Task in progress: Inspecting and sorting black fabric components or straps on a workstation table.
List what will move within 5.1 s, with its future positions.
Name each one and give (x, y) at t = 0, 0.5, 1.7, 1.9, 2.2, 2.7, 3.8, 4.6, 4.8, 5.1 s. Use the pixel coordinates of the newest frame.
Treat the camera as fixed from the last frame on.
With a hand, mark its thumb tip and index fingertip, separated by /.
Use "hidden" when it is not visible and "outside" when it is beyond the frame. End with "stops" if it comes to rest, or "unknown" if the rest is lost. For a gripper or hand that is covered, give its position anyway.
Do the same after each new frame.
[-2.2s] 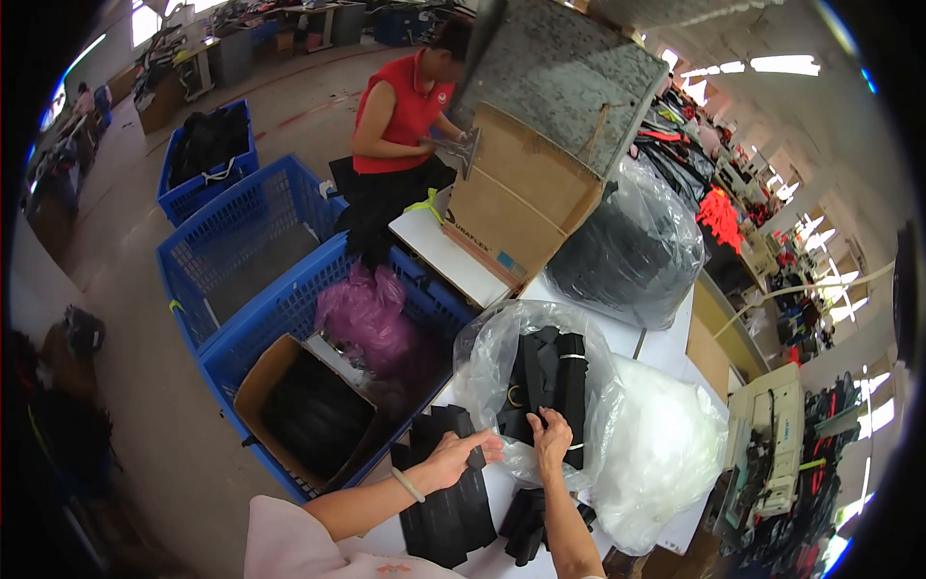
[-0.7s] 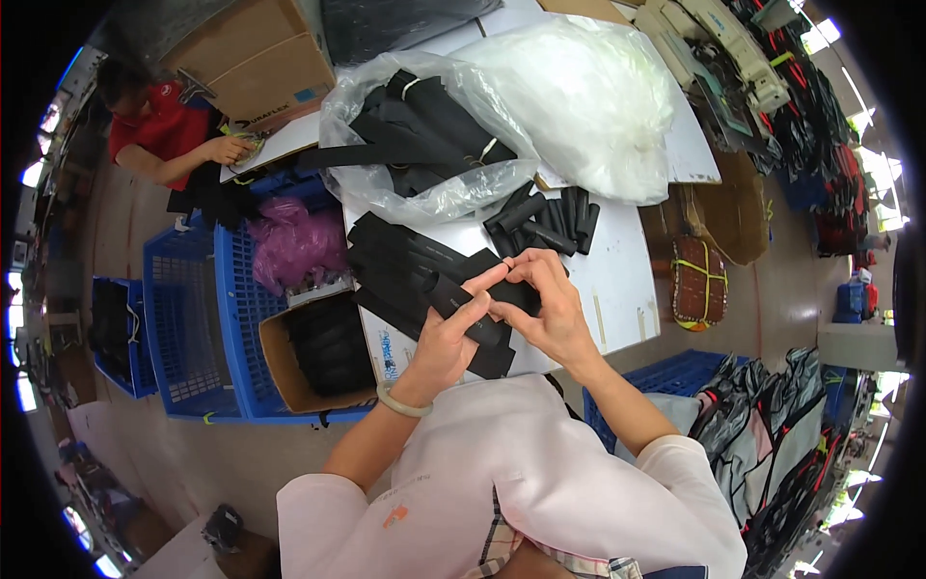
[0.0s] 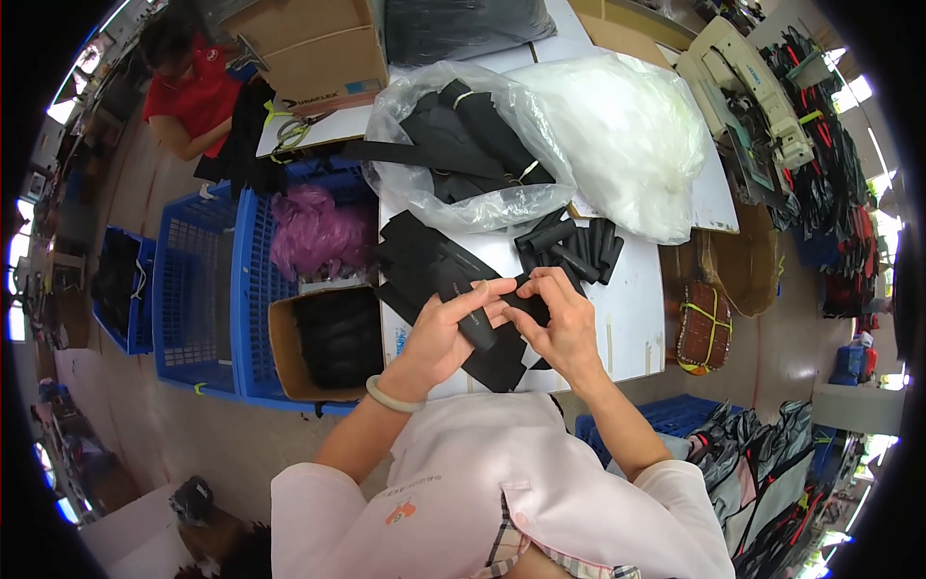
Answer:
black rubber sleeve: (470, 318) (432, 280) (440, 281) (422, 273) (398, 258) (408, 234) (431, 272) (406, 303) (414, 318) (412, 318)
black webbing strap: (528, 304) (494, 299) (466, 316) (448, 314) (438, 303) (426, 269) (418, 278) (426, 295) (442, 318) (448, 326)
left hand: (479, 283)/(507, 285) (434, 243)/(439, 256) (431, 242)/(442, 249) (415, 232)/(426, 233) (421, 230)/(426, 219) (451, 231)/(467, 230) (444, 276)/(418, 267) (423, 304)/(401, 296) (432, 314)/(412, 307) (426, 301)/(407, 301)
right hand: (518, 307)/(532, 296) (500, 307)/(505, 302) (455, 336)/(447, 303) (456, 341)/(450, 306) (449, 328)/(448, 300) (490, 296)/(491, 259) (479, 244)/(480, 257) (433, 333)/(432, 253) (429, 351)/(436, 291) (432, 337)/(435, 307)

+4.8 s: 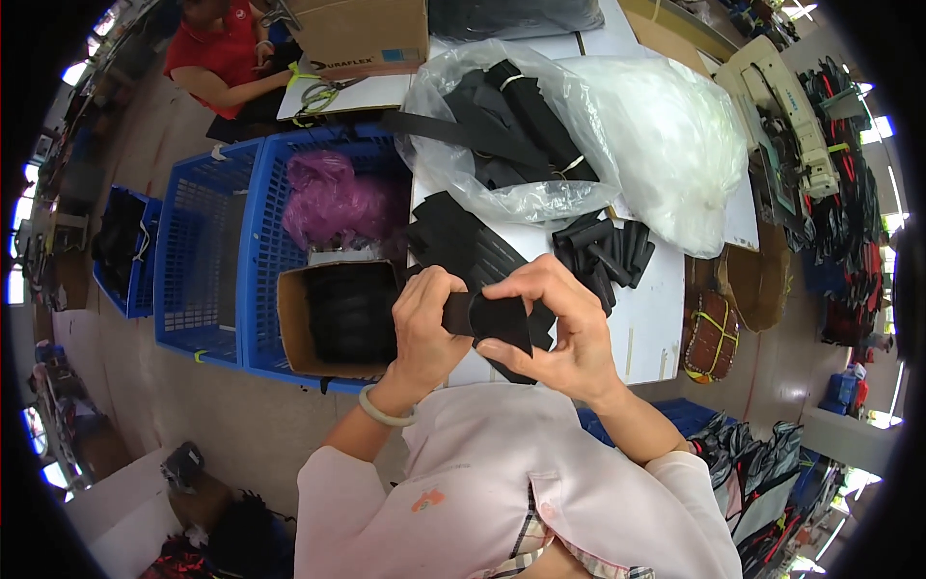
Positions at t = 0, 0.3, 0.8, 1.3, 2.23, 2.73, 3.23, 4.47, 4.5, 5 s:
black rubber sleeve: (459, 313) (459, 313) (465, 302) hidden hidden (584, 347) (561, 353) (563, 253) (554, 251) (536, 279)
black webbing strap: (495, 318) (500, 328) (489, 298) (483, 284) (574, 277) (614, 297) (596, 312) (562, 244) (552, 244) (537, 269)
left hand: (477, 309)/(459, 302) (473, 296)/(456, 297) (494, 324)/(491, 312) (487, 328)/(481, 327) (562, 317)/(549, 347) (605, 346)/(582, 366) (600, 342)/(593, 348) (580, 245)/(595, 252) (572, 242)/(588, 248) (557, 288)/(568, 299)
right hand: (484, 356)/(498, 293) (485, 339)/(494, 310) (472, 317)/(485, 297) (465, 302)/(495, 300) (545, 301)/(550, 303) (582, 320)/(588, 320) (616, 305)/(608, 300) (585, 328)/(586, 326) (575, 329)/(577, 331) (557, 251)/(556, 255)

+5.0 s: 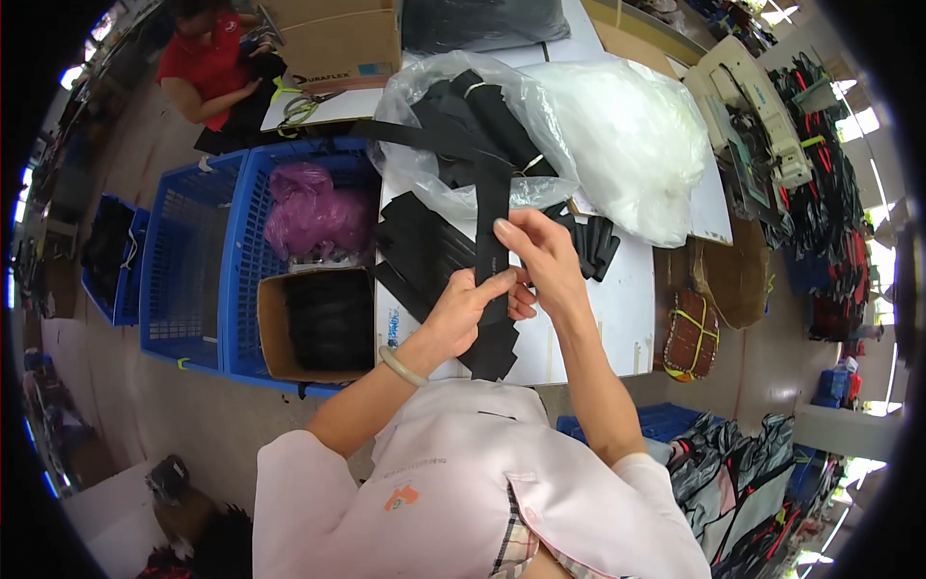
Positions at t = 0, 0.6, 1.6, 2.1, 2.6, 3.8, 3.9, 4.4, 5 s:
black rubber sleeve: (492, 259) (443, 283) (469, 258) hidden hidden hidden hidden hidden hidden
black webbing strap: (492, 249) (446, 289) (469, 258) hidden hidden hidden hidden hidden hidden
black rubber sleeve: hidden hidden (541, 219) (506, 263) (507, 270) (410, 227) (414, 219) (425, 204) (539, 333)
black webbing strap: (427, 140) (427, 140) (427, 140) (427, 140) (427, 140) (426, 133) (424, 140) (505, 204) (574, 394)
left hand: (512, 267)/(526, 279) (446, 277)/(478, 284) (484, 292)/(484, 290) (501, 239)/(488, 245) (512, 281)/(516, 269) (421, 208)/(437, 207) (423, 203)/(436, 201) (443, 191)/(446, 188) (559, 333)/(561, 335)
right hand: (511, 231)/(511, 237) (491, 292)/(496, 271) (548, 238)/(548, 229) (530, 281)/(526, 268) (528, 290)/(513, 281) (473, 171)/(475, 151) (474, 170)/(470, 146) (542, 262)/(550, 235) (569, 360)/(576, 360)

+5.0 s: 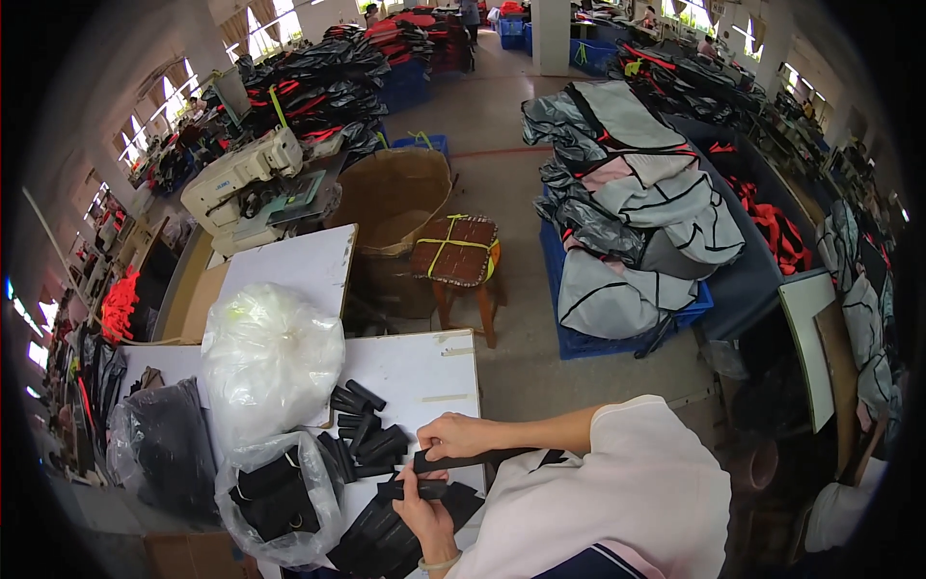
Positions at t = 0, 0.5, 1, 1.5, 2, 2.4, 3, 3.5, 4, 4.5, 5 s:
black rubber sleeve: (411, 489) (423, 512) (405, 543) (315, 536) (328, 563) (315, 573) outside outside (344, 568) (360, 561) (365, 564)
black webbing strap: (460, 459) (446, 488) (431, 502) (348, 422) (302, 563) (316, 571) outside outside outside outside outside
left hand: (409, 472)/(414, 466) (417, 495)/(415, 492) (387, 529)/(386, 524) (288, 533)/(305, 535) (297, 559)/(306, 545) (292, 567)/(296, 561) outside outside/(304, 564) (348, 558)/(365, 550) (359, 544)/(357, 556) (371, 549)/(360, 550)
right hand: (433, 461)/(435, 451) (436, 499)/(428, 480) (405, 534)/(397, 515) (380, 411)/(371, 402) (330, 544)/(320, 544) (341, 561)/(327, 558) (374, 567)/(349, 569) (352, 550)/(327, 554) (312, 572)/(308, 568) (319, 559)/(312, 556) (339, 560)/(333, 559)

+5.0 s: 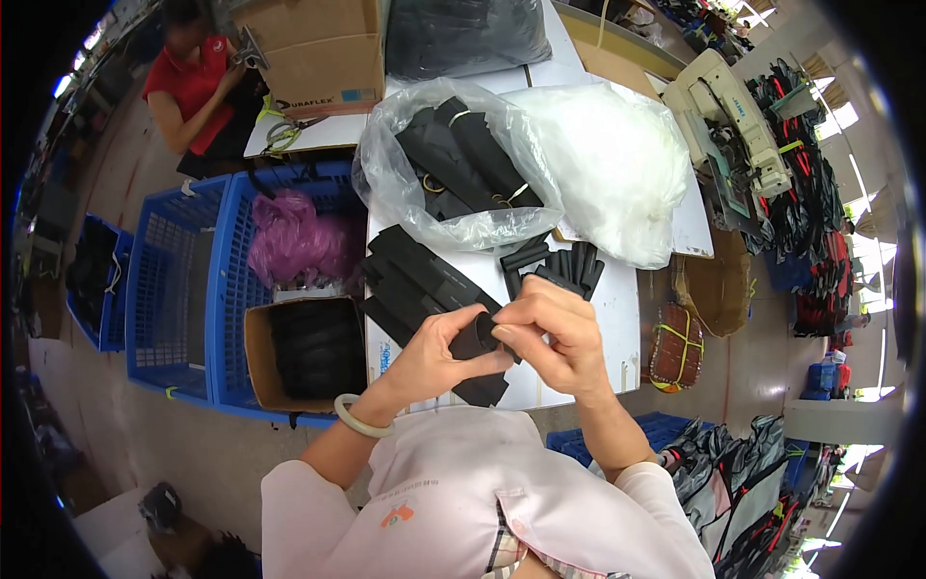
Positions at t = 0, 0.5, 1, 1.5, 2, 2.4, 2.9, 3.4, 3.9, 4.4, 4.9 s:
black rubber sleeve: (470, 340) (456, 343) (453, 332) (436, 312) (448, 327) (471, 308) (479, 294) (488, 323) (442, 306) (462, 313) hidden
black webbing strap: (486, 333) (492, 340) (495, 323) (466, 301) (484, 346) (474, 288) (479, 287) (484, 318) (443, 306) (459, 311) hidden
black rubber sleeve: hidden hidden hidden hidden hidden hidden hidden hidden (527, 258) (512, 253) (505, 316)
left hand: (506, 357)/(492, 334) (488, 346)/(471, 325) (474, 332)/(462, 318) (469, 328)/(458, 300) (483, 334)/(478, 317) (495, 314)/(506, 334) (509, 305)/(519, 325) (516, 333)/(524, 351) (470, 355)/(466, 353) (456, 327)/(449, 311) (503, 336)/(500, 343)
right hand: (504, 328)/(508, 323) (473, 381)/(483, 324) (472, 335)/(484, 320) (472, 350)/(463, 285) (483, 346)/(502, 334) (494, 196)/(501, 205) (463, 252)/(468, 257) (471, 275)/(467, 268) (450, 316)/(457, 306) (517, 267)/(516, 254) (518, 293)/(517, 270)

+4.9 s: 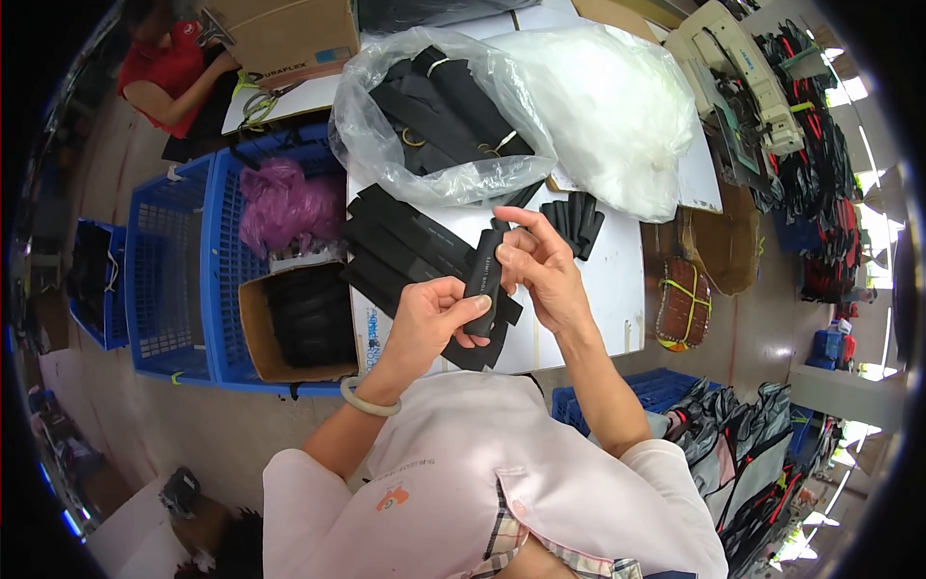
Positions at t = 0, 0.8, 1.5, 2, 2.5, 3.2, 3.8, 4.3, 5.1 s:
black rubber sleeve: (485, 281) (470, 281) (387, 234) (395, 166) (460, 255) (377, 270) (377, 276) (380, 269) (384, 251)
black webbing strap: hidden (428, 119) (416, 114) (416, 88) (509, 266) (498, 351) (433, 348) (424, 323) (416, 316)
left hand: (486, 301)/(483, 309) (436, 264)/(452, 259) (417, 241)/(426, 230) (419, 163)/(425, 154) (481, 261)/(493, 240) (391, 239)/(418, 237) (406, 241)/(404, 248) (423, 242)/(414, 223) (430, 224)/(443, 200)
right hand: (500, 253)/(499, 227) (514, 275)/(524, 276) (445, 156)/(452, 134) (454, 130)/(461, 117) (491, 282)/(510, 245) (494, 318)/(498, 305) (451, 314)/(451, 308) (435, 321)/(424, 285) (451, 306)/(437, 276)

